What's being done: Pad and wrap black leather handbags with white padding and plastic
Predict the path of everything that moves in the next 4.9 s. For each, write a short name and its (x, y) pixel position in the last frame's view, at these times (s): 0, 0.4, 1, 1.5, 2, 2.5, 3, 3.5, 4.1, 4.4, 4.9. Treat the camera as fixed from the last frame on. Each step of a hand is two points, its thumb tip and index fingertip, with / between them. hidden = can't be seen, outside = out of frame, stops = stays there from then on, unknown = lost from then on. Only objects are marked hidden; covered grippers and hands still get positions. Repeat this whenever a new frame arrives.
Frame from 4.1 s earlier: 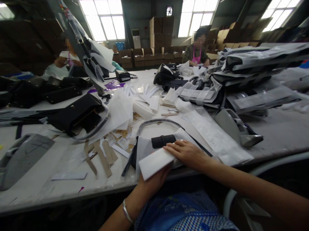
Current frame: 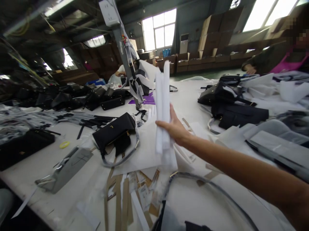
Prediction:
bunch of white foam rolls: (163, 112) (154, 155) (142, 160) stops
single white foam roll: hidden hidden hidden (181, 180) outside outside outside outside outside hidden hidden
right hand: (158, 121)/(171, 102) (146, 159)/(157, 145) (142, 176)/(151, 173) (176, 200)/(176, 180) outside outside outside unknown

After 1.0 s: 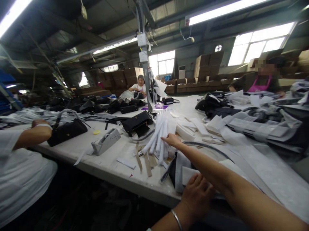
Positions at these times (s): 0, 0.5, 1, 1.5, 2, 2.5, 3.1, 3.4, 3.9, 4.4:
single white foam roll: hidden (187, 115) (221, 177) (221, 186) (222, 193) (230, 199) (215, 203) hidden hidden hidden
left hand: (215, 198)/(219, 184) (208, 194)/(220, 185) (206, 192)/(218, 182) (207, 191)/(220, 181) (208, 195)/(221, 187) (207, 195)/(218, 188) (217, 196)/(222, 186) (211, 200)/(221, 185) (209, 194)/(221, 185) (212, 194)/(223, 187)
right hand: (162, 138)/(167, 139) (185, 122)/(184, 120) (232, 192)/(221, 173) (233, 188)/(221, 181) (235, 196)/(224, 186) (289, 221)/(265, 200) (235, 210)/(224, 201) (232, 209)/(223, 201) (244, 203)/(229, 185) (244, 199)/(230, 186)

